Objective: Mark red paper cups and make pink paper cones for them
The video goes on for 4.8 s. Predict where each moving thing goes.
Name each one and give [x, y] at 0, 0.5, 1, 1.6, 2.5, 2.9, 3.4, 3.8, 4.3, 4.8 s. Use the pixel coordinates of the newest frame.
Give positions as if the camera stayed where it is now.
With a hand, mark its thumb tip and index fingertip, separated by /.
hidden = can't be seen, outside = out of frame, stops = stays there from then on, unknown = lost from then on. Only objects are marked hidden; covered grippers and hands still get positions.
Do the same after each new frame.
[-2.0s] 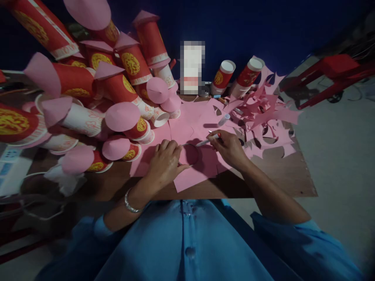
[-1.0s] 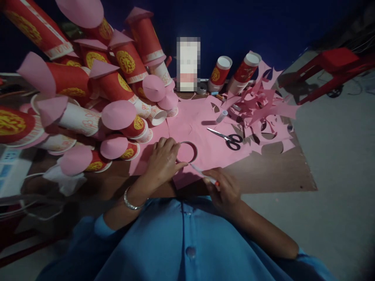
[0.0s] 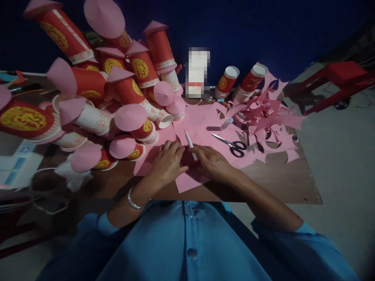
white marker pen: [191, 145] [192, 149] [184, 146] [176, 144] [172, 149] [169, 161] [172, 173] [175, 177] [175, 155] [181, 157]
left hand: [184, 164]/[184, 150] [181, 148]/[193, 141] [177, 145]/[183, 144] [180, 145]/[179, 143] [175, 149]/[174, 149] [171, 161]/[172, 159] [173, 172]/[176, 170] [175, 176]/[179, 174] [177, 155]/[175, 153] [185, 158]/[184, 156]
right hand: [198, 161]/[187, 151] [198, 159]/[188, 149] [199, 160]/[187, 141] [195, 162]/[189, 139] [195, 164]/[188, 144] [192, 163]/[189, 145] [193, 164]/[188, 145] [194, 166]/[187, 144] [196, 163]/[189, 140] [200, 163]/[190, 138]

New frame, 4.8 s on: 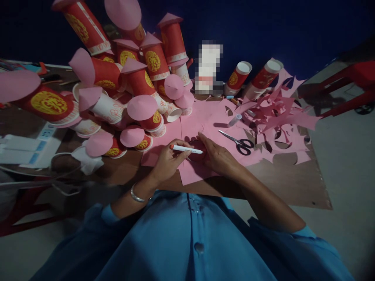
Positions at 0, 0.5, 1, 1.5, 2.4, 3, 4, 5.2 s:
white marker pen: [187, 149] [185, 151] [224, 171] [201, 179] [198, 173] [214, 170] [245, 162] [234, 161]
left hand: [192, 150]/[190, 148] [193, 153]/[193, 151] [194, 146]/[202, 132] [191, 149]/[203, 142] [189, 149]/[200, 143] [189, 149]/[201, 143] [191, 149]/[201, 145] [172, 150]/[173, 145]
right hand: [205, 158]/[197, 132] [205, 160]/[193, 143] [215, 165]/[210, 161] [202, 178]/[196, 175] [197, 174]/[192, 171] [210, 171]/[207, 167] [239, 165]/[240, 160] [231, 164]/[232, 157]

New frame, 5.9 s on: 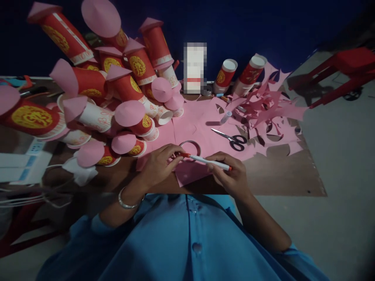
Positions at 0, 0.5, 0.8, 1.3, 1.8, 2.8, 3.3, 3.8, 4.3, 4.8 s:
white marker pen: [210, 162] [216, 160] [241, 135] [249, 132] stops
red marker cap: [185, 155] [192, 155] [222, 129] [228, 128] stops
round ring template: [189, 150] [189, 150] [189, 150] [189, 151] [186, 143] [207, 117] stops
black-handled scissors: [231, 140] [231, 140] [231, 140] [231, 140] [231, 140] [231, 138] [231, 138] [231, 142] [229, 147] [228, 150]
left hand: [184, 155]/[185, 153] [187, 156]/[193, 149] [184, 153]/[184, 138] [188, 160]/[190, 142] [186, 152]/[180, 134] [209, 124]/[201, 113] [208, 124]/[201, 113] [191, 130]/[192, 117] [184, 147]/[182, 133] [188, 140]/[180, 127]
right hand: [209, 163]/[206, 162] [209, 159]/[206, 156] [233, 136]/[230, 133] [240, 133]/[237, 130] [232, 126]/[233, 117] [240, 141]/[235, 139] [239, 142]/[235, 140] [242, 148]/[236, 142] [240, 153]/[232, 146] [232, 159]/[229, 150]

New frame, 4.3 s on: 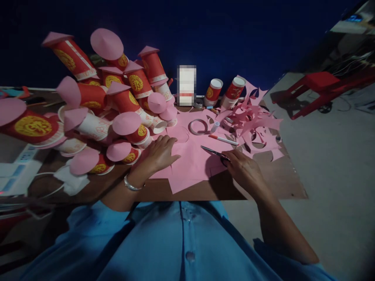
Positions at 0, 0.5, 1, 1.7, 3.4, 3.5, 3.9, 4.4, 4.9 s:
black-handled scissors: [219, 155] [218, 157] [217, 157] [213, 149] [222, 150] [223, 148] [224, 149] [257, 164] [203, 188]
pink paper sheet: [193, 154] [195, 149] [194, 150] [195, 154] hidden [196, 161] [196, 161] [186, 149] [187, 151]
left hand: [177, 155]/[176, 141] [180, 148]/[173, 136] [186, 156]/[180, 158] [187, 163]/[184, 162] unknown
right hand: [229, 160]/[221, 154] [222, 166]/[218, 157] [220, 167]/[217, 158] [217, 154]/[213, 148] [226, 155]/[222, 149] [226, 153]/[222, 147] [226, 154]/[221, 147] [255, 182]/[249, 164] [205, 200]/[196, 192]

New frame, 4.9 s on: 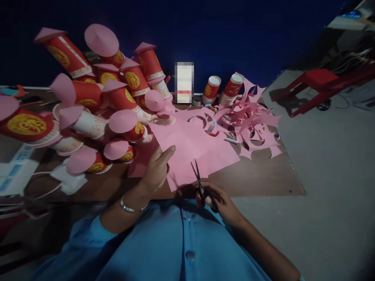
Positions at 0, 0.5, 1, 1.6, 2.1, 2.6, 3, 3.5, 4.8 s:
black-handled scissors: [200, 185] [198, 175] [201, 173] [200, 174] [200, 174] [199, 176] stops
pink paper sheet: [184, 148] [188, 150] [188, 149] [188, 149] [188, 150] [187, 150] [187, 150] [187, 151] [189, 155]
left hand: [178, 145]/[177, 144] [189, 159]/[183, 151] [190, 162]/[189, 155] [190, 162]/[183, 165] [189, 160]/[185, 159] [185, 156]/[183, 152] [184, 158]/[180, 156] [184, 159]/[177, 160] [180, 160]/[177, 153]
right hand: [203, 197]/[194, 190] [200, 185]/[191, 178] [199, 183]/[194, 177] [199, 182]/[193, 179] [198, 183]/[194, 179] [197, 184]/[192, 181] stops

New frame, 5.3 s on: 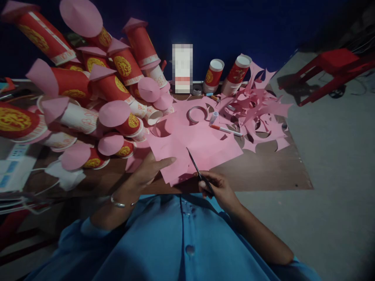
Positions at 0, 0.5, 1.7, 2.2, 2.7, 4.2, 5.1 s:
pink paper sheet: [188, 147] [191, 149] [193, 150] [195, 152] [196, 154] [194, 157] [192, 158]
left hand: [178, 157]/[176, 149] [178, 159]/[177, 151] [180, 162]/[181, 151] [175, 166]/[182, 153] [173, 163]/[178, 159] [177, 167]/[182, 153] [179, 162]/[179, 157]
right hand: [196, 182]/[192, 176] [198, 181]/[194, 176] [201, 183]/[194, 177] [200, 182]/[194, 175] [201, 182]/[194, 176] stops

